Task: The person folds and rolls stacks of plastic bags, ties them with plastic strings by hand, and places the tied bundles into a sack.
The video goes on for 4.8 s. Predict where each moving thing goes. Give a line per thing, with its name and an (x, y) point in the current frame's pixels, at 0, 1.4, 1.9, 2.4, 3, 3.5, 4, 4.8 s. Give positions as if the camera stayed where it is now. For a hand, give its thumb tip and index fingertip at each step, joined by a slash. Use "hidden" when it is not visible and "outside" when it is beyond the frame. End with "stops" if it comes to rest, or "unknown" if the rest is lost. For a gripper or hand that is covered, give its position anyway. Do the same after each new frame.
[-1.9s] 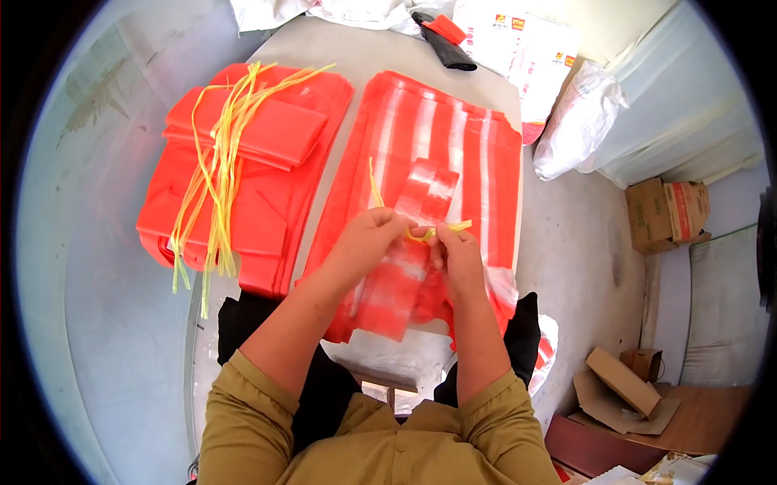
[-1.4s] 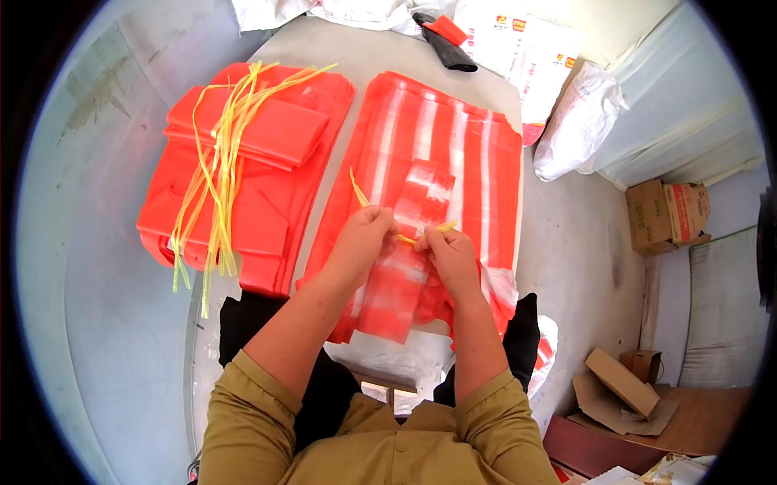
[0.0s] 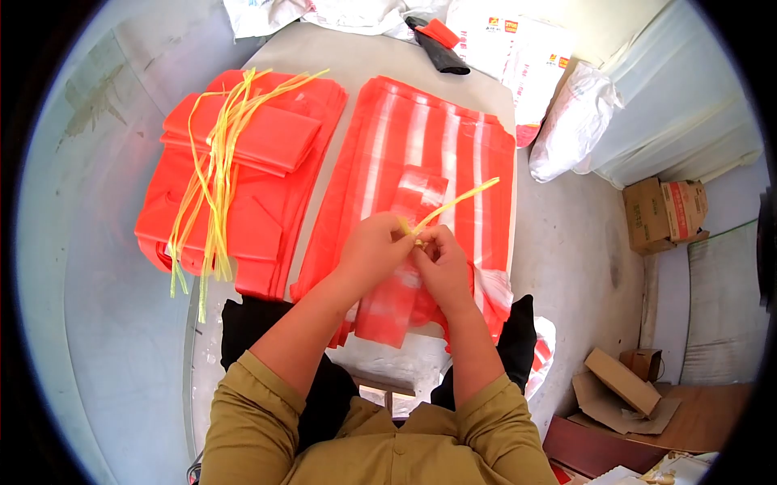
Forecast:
folded red-and-white striped bag bundle: (402, 269) (404, 265) (404, 265) (398, 252) (446, 263) (468, 337) (614, 368) (510, 369)
yellow plastic string: (418, 232) (413, 248) (408, 249) (401, 240) (449, 250) (467, 332) (619, 359) (511, 365)
left hand: (410, 237)/(402, 240) (404, 235)/(399, 239) (389, 229)/(380, 225) (387, 230)/(397, 230) (428, 234)/(408, 188) (427, 261)/(432, 229) stops
right hand: (414, 252)/(415, 239) (425, 255)/(430, 231) (437, 261)/(442, 242) (436, 243)/(460, 206) (439, 306)/(460, 272) (474, 382)/(472, 344) (605, 396)/(608, 373) (486, 388)/(488, 379)

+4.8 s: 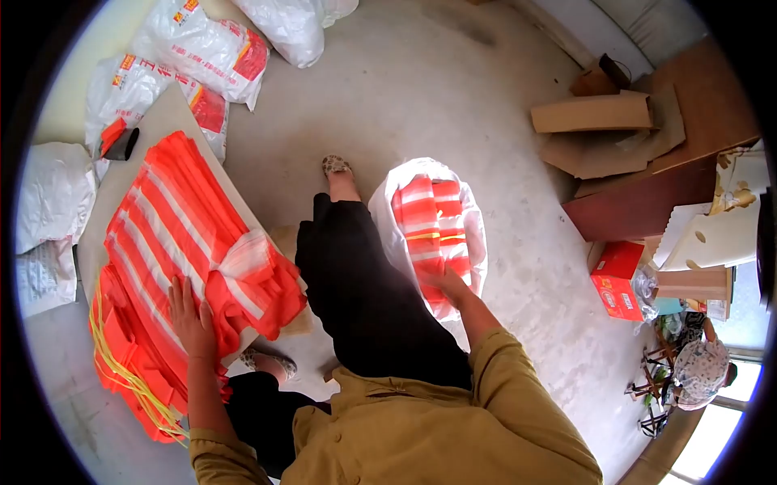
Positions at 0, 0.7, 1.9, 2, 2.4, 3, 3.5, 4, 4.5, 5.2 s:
folded red-and-white striped bag bundle: (424, 242) (421, 244) (410, 223) stops
right hand: (423, 280)/(424, 266) (421, 290)/(426, 276) (427, 270)/(431, 238) (418, 266)/(418, 238) (418, 262)/(417, 236) (429, 280)/(423, 265) (434, 249)/(436, 227) (245, 254)/(233, 222) (230, 311)/(241, 301) (209, 288)/(193, 258)

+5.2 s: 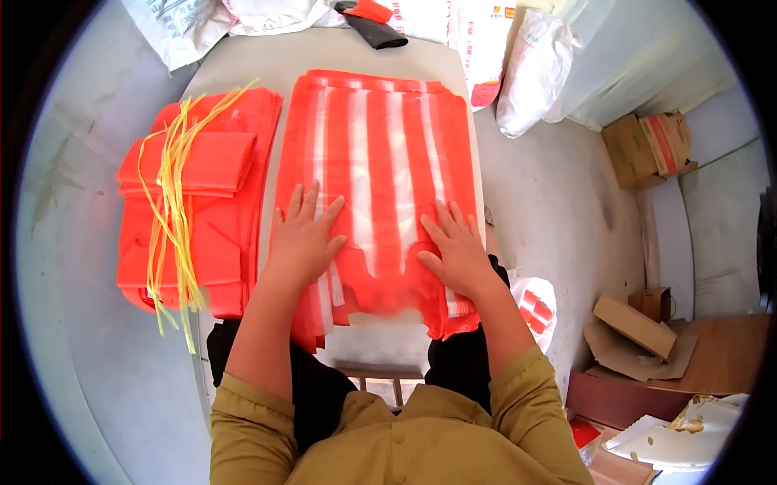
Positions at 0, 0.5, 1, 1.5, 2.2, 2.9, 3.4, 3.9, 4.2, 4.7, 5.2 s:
left hand: (339, 237)/(337, 198) (322, 237)/(317, 196) (315, 238)/(310, 204) (369, 257)/(374, 237) (262, 195)/(288, 186) (315, 264)/(296, 205) (333, 246)/(318, 198) (352, 230)/(355, 198) (358, 258)/(371, 220) (376, 246)/(385, 229) (376, 236)/(377, 229)
right hand: (423, 253)/(427, 214) (406, 247)/(404, 212) (393, 277)/(385, 263) (397, 252)/(389, 242) (400, 228)/(390, 228) (393, 244)/(386, 235) (389, 274)/(379, 259) (392, 271)/(383, 260) (394, 259)/(387, 248) (456, 225)/(452, 210) (475, 220)/(477, 202)

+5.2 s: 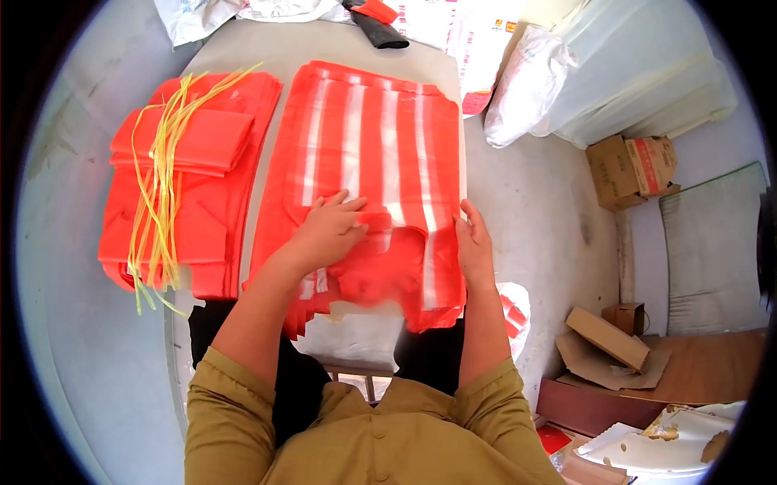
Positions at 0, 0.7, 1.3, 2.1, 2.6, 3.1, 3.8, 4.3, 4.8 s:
batch of red-and-white striped plastic bags: (370, 167) (370, 166) (371, 167) (363, 152) stops
left hand: (363, 227)/(364, 220) (363, 228)/(359, 222) (357, 242)/(376, 226) (356, 242)/(367, 233) (355, 246)/(361, 238) (359, 242)/(366, 233) (365, 219)/(359, 217) (361, 226)/(364, 212) (354, 220)/(363, 206)
right hand: (460, 220)/(463, 203) (455, 209)/(460, 192) (457, 273)/(464, 238) (392, 193)/(382, 199) (385, 200)/(374, 189) (371, 217)/(368, 188) (389, 241)/(383, 229) (388, 232)/(377, 216) (388, 225)/(379, 207)

